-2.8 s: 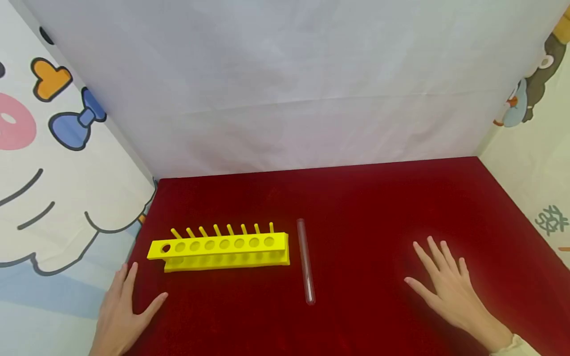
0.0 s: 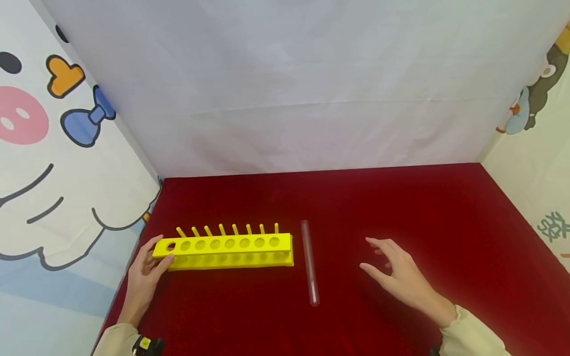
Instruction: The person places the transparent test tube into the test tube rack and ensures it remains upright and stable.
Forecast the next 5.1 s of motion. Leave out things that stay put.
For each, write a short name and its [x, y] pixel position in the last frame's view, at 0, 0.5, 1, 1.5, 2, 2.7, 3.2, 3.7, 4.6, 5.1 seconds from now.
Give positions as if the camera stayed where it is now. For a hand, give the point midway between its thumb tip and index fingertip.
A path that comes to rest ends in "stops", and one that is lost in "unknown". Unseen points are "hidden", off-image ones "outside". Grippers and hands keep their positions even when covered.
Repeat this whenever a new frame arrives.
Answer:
right hand: [355, 248] [348, 246] [341, 244] [330, 243] [320, 240] [307, 241] [302, 240] [300, 240] [304, 236] [305, 233]

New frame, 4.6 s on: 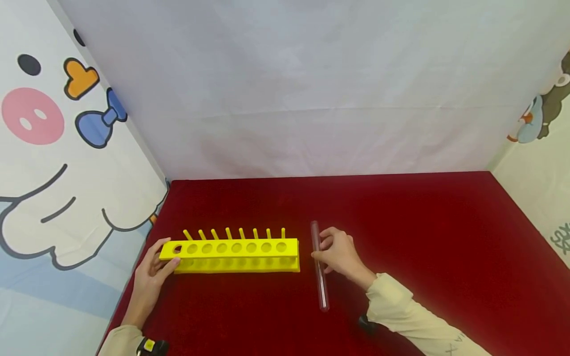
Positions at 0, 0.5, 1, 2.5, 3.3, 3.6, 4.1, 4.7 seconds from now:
transparent test tube: [320, 265] [320, 262] [320, 258] [316, 250] [315, 248] [314, 246] [312, 243] [311, 240]
right hand: [311, 241] [312, 237] [312, 234] [308, 228] [308, 227] stops

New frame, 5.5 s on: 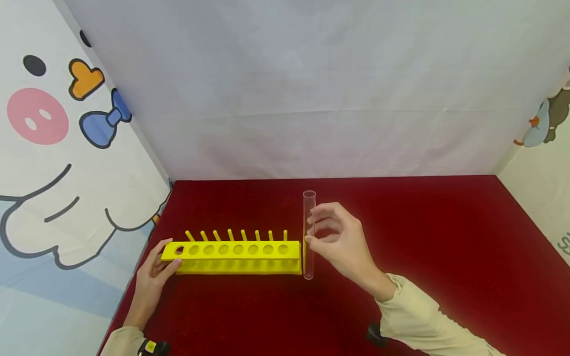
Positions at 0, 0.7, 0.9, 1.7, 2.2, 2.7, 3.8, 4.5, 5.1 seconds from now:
transparent test tube: [309, 236] [304, 233] [303, 231] [297, 226] [295, 224] [290, 222] [276, 228] [278, 229] [280, 233]
right hand: [303, 223] [299, 222] [299, 221] [293, 216] [290, 214] [286, 212] [274, 219] [275, 220] [276, 224]

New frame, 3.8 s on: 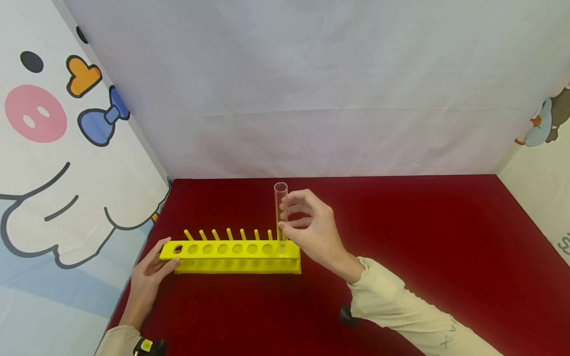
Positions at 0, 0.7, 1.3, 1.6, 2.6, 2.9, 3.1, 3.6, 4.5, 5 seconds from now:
transparent test tube: [281, 220] [284, 221] [285, 225] [284, 226] [284, 229] [286, 230] [286, 231] [286, 232] [286, 237] [286, 239]
right hand: [279, 211] [280, 212] [282, 216] [281, 217] [282, 219] [283, 221] [283, 221] [283, 223] [282, 228] [284, 230]

